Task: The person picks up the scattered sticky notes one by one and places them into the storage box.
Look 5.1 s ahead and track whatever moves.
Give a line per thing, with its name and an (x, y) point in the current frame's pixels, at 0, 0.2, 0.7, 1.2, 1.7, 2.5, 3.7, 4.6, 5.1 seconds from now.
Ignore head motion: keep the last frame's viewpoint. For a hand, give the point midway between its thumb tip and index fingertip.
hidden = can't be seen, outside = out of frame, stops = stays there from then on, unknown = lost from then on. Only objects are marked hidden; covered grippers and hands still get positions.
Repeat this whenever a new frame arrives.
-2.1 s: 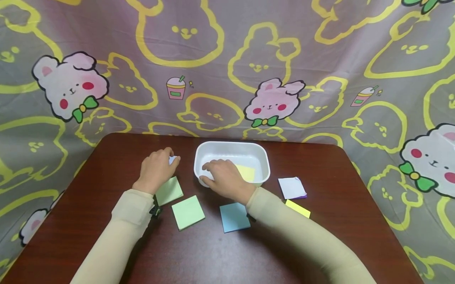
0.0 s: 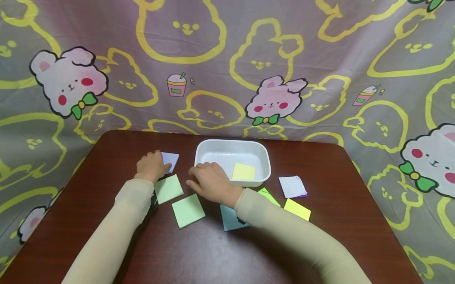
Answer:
lavender sticky note pad: (168, 162) (169, 162) (169, 161) (169, 160) (169, 158) (169, 157) (170, 153) (173, 150) (174, 148)
left hand: (163, 161) (163, 160) (164, 157) (160, 154) (161, 147) (162, 145) (162, 141) (164, 137) (164, 135)
right hand: (188, 179) (188, 179) (188, 179) (187, 178) (186, 176) (184, 175) (181, 170) stops

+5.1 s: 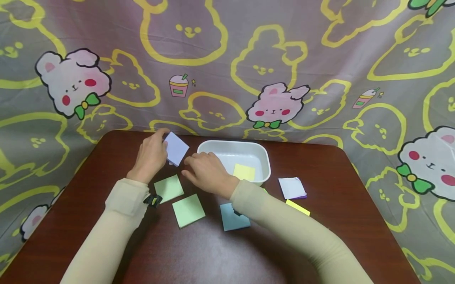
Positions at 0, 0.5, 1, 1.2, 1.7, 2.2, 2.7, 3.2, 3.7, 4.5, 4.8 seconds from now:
lavender sticky note pad: (176, 148) (179, 148) (182, 148) (184, 148) (188, 148) (191, 148) (195, 148) (199, 149) (203, 151) (208, 150) (210, 152)
left hand: (166, 136) (169, 135) (173, 135) (175, 135) (179, 135) (183, 136) (187, 135) (192, 136) (196, 137) (204, 137) (207, 139)
right hand: (183, 168) (185, 168) (189, 168) (191, 167) (196, 165) (198, 165) (201, 163) (204, 163) (208, 163) (214, 160) (216, 160)

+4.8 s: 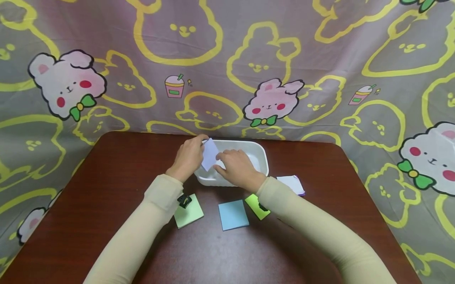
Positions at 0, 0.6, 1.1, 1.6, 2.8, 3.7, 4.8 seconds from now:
lavender sticky note pad: (209, 155) (214, 157) (217, 159) (219, 161) (220, 166) stops
left hand: (205, 141) (212, 145) (215, 146) (217, 149) (219, 157) (222, 159) (223, 155)
right hand: (215, 163) (219, 163) (221, 164) (223, 165) stops

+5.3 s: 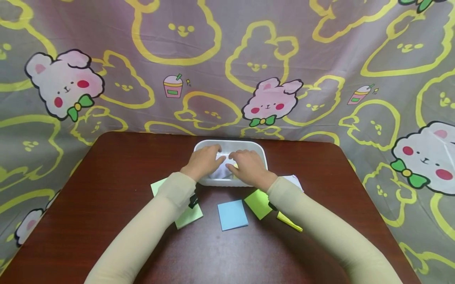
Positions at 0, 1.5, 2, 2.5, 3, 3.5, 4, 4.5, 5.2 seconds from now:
left hand: (222, 154) (231, 161) (231, 163) (235, 165) (237, 166) (242, 165) (245, 169) (250, 172) (255, 176)
right hand: (227, 162) (238, 163) (240, 164) (244, 165) (247, 167) (254, 167) (264, 169) (269, 170) (283, 175)

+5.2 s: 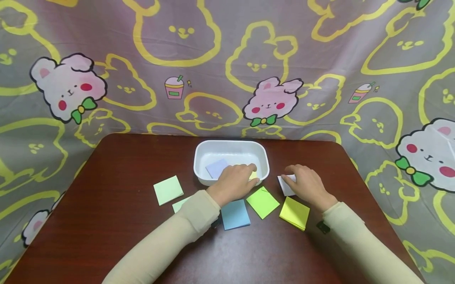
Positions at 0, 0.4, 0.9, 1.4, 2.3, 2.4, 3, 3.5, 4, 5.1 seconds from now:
pale lilac sticky note pad with purple edge: (289, 185) (289, 185) (289, 185) (289, 185) (292, 183) (292, 183) (294, 183) (294, 183) (296, 183) (299, 181)
left hand: (257, 175) (262, 178) (266, 180) (270, 186) (270, 190) stops
right hand: (284, 174) (288, 176) (290, 178) (291, 180) (290, 181) (290, 181) (292, 182) (292, 182) (290, 181) (295, 179)

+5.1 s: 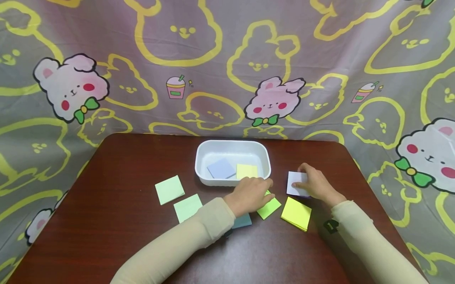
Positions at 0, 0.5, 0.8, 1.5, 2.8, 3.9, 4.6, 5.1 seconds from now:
pale lilac sticky note pad with purple edge: (299, 184) (300, 182) (301, 180) (300, 177) (297, 173) (291, 174) (285, 173) (282, 174)
left hand: (271, 193) (271, 191) (272, 190) (273, 187) (267, 180) (262, 176) (258, 175) (255, 175)
right hand: (296, 179) (297, 177) (298, 175) (297, 172) (294, 167) (287, 169) (281, 168) (277, 168)

